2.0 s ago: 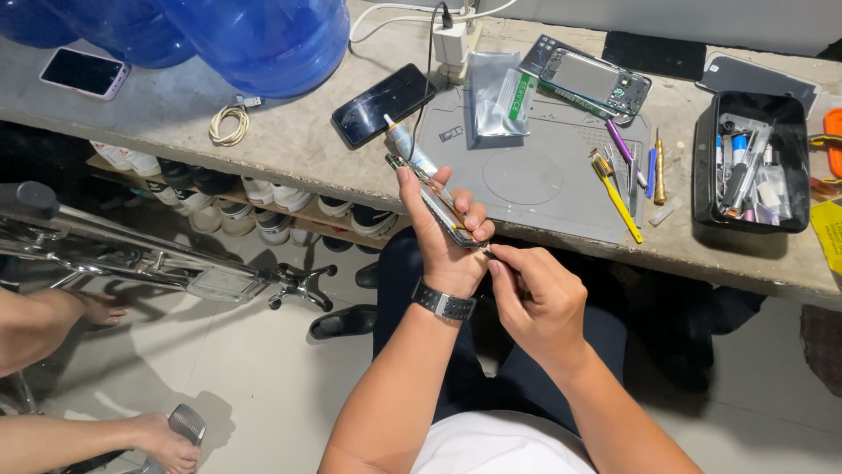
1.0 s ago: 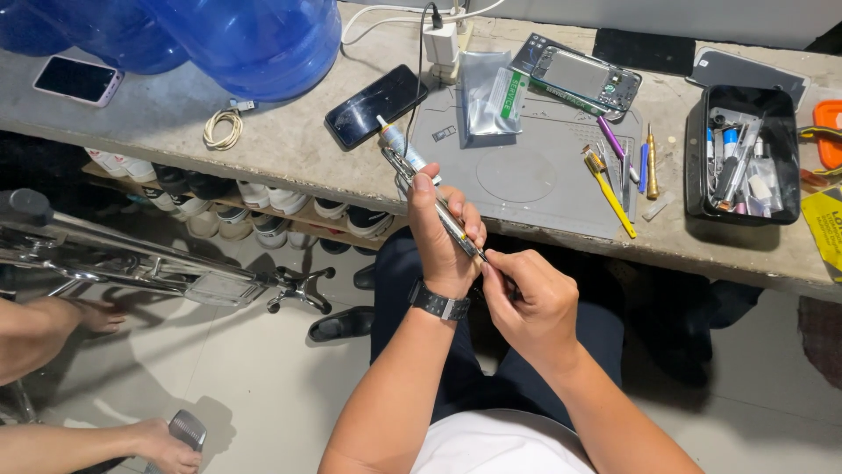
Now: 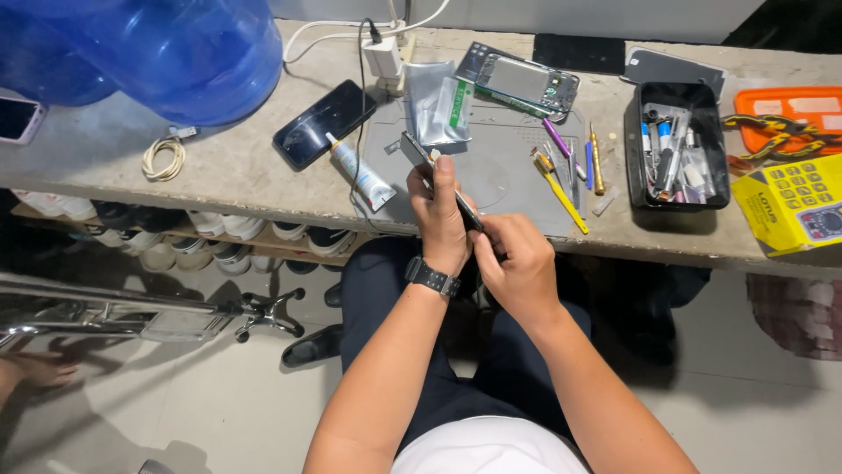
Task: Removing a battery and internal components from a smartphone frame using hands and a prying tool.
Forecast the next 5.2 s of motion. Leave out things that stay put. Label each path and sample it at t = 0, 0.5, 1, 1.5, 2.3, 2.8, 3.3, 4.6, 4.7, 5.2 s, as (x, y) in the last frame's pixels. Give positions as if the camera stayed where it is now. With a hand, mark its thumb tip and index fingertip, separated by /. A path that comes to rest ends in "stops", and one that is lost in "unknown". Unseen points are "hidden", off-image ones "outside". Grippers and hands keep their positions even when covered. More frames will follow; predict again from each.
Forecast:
opened smartphone with black screen and exposed battery: (443, 184) (466, 167) (471, 172) (462, 175) (471, 163) (473, 157) stops
left hand: (442, 159)/(437, 169) (469, 129)/(456, 143) (486, 153)/(459, 131) (470, 157)/(459, 126) (501, 156)/(461, 132) (446, 145)/(457, 126) (433, 141)/(445, 119) (423, 154)/(454, 124) stops
right hand: (479, 229)/(476, 226) (491, 201)/(487, 194) (496, 207)/(489, 195) (487, 210)/(483, 203) (495, 210)/(494, 199) (498, 207)/(501, 197) stops

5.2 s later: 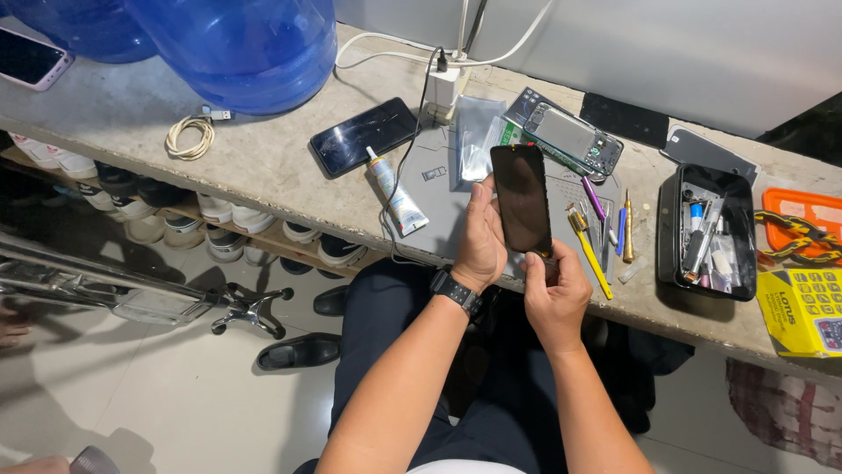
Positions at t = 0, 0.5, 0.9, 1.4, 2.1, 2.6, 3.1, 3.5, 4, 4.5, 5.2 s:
left hand: (471, 185)/(505, 162) (474, 184)/(505, 161) (476, 182)/(505, 160) (480, 181)/(505, 158) (486, 180)/(507, 155) (491, 179)/(507, 152) (512, 188)/(513, 156) (502, 196)/(504, 167) (561, 229)/(514, 163) stops

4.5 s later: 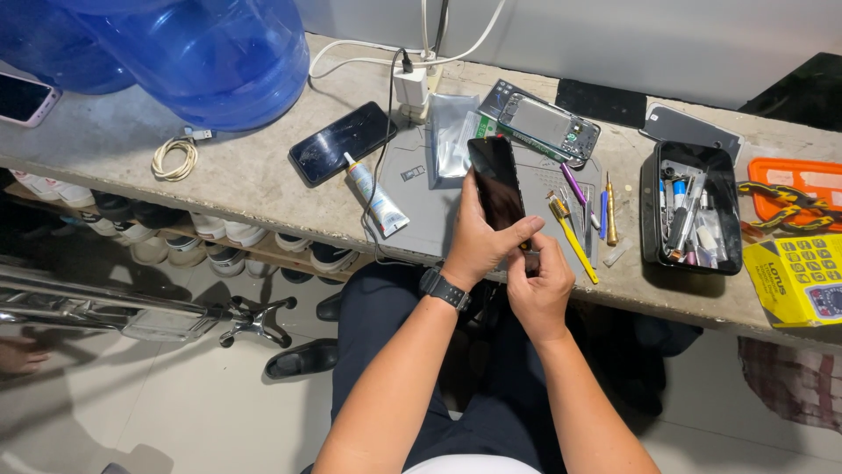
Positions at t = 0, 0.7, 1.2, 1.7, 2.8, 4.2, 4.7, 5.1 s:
opened smartphone with black screen and exposed battery: (499, 192) (497, 189) (494, 190) (494, 189) (500, 190) (528, 208) stops
left hand: (543, 220)/(485, 155) (540, 215)/(485, 157) (534, 213)/(482, 159) (529, 215)/(489, 164) (536, 219)/(499, 157) (555, 250)/(534, 173) stops
right hand: (522, 244)/(521, 231) (519, 243)/(518, 231) (517, 243)/(518, 230) (509, 250)/(515, 229) (539, 222)/(532, 212) (555, 212)/(550, 208) (555, 218)/(553, 215) (551, 220)/(551, 216)

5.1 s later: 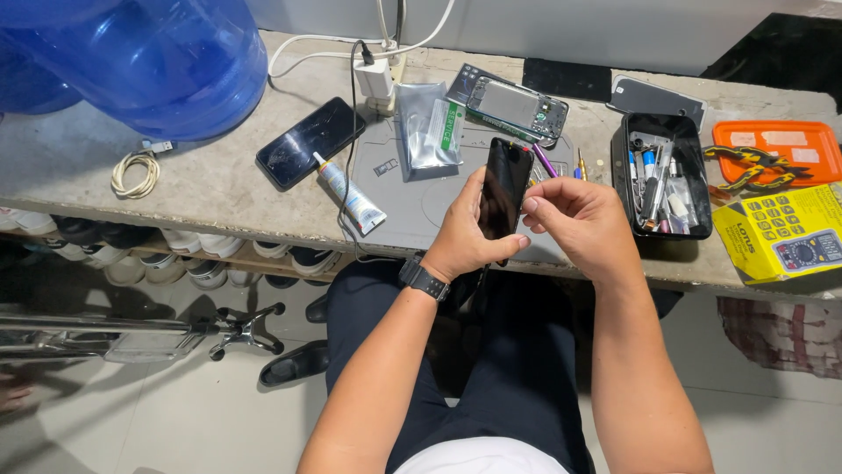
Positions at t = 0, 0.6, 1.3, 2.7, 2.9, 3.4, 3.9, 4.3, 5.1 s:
opened smartphone with black screen and exposed battery: (504, 195) (504, 194) (506, 194) (503, 192) (503, 191) (501, 191) (497, 191) (493, 190) (425, 207)
left hand: (529, 237)/(505, 158) (526, 239)/(502, 161) (528, 241)/(503, 165) (529, 239)/(501, 164) (527, 238)/(501, 164) (527, 239)/(500, 164) (523, 232)/(495, 159) (520, 229)/(492, 155) (414, 239)/(460, 164)
right hand: (525, 202)/(524, 198) (525, 204)/(524, 200) (528, 202)/(528, 196) (531, 197)/(529, 191) (530, 195)/(528, 189) (531, 190)/(531, 185) (523, 196)/(517, 197) (521, 199)/(515, 199) (484, 281)/(479, 277)

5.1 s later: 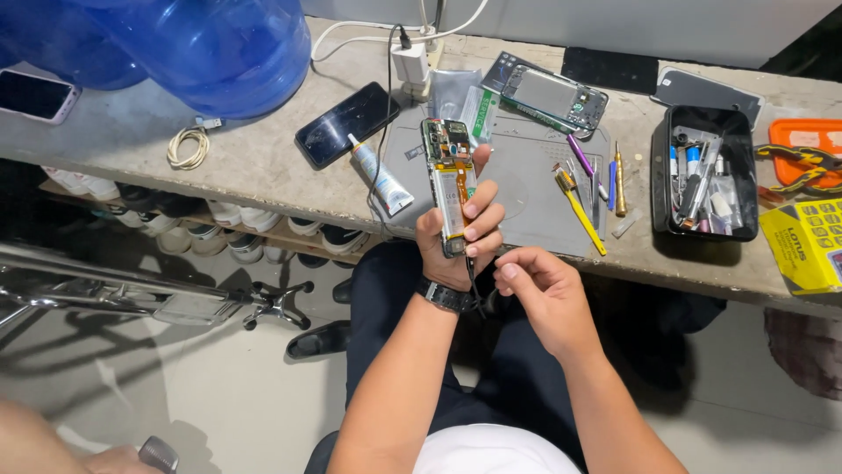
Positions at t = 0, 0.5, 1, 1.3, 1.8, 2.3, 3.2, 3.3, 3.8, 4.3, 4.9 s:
opened smartphone with black screen and exposed battery: (450, 187) (460, 194) (477, 175) (495, 161) (511, 166) (521, 169) stops
left hand: (436, 216)/(487, 146) (446, 220)/(494, 160) (462, 193)/(509, 148) (483, 179)/(529, 137) (510, 181)/(539, 143) (527, 184)/(542, 149) stops
right hand: (505, 266)/(500, 262) (521, 258)/(516, 254) (538, 223)/(537, 217) (548, 212)/(540, 205) (552, 211)/(541, 211) (551, 211)/(540, 212) (548, 211)/(535, 212) (548, 211)/(535, 211) (547, 210)/(535, 211) (547, 210)/(535, 211) (590, 160)/(580, 151)

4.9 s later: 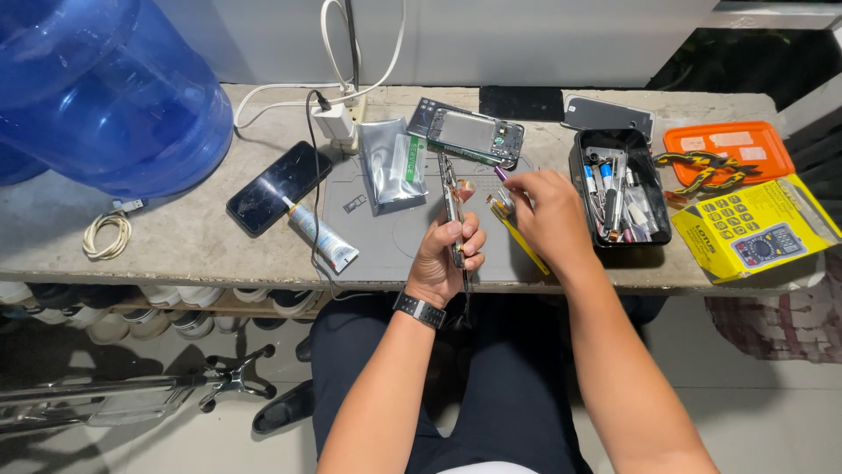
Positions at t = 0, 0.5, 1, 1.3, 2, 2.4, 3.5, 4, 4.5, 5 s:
right hand: (517, 191)/(506, 184) (497, 195)/(492, 192) (511, 212)/(508, 206) (495, 214)/(493, 205) (491, 224)/(493, 222) (492, 220)/(495, 218) (497, 221)/(494, 212) (494, 221)/(492, 211) (496, 222)/(491, 217) (500, 221)/(497, 220)

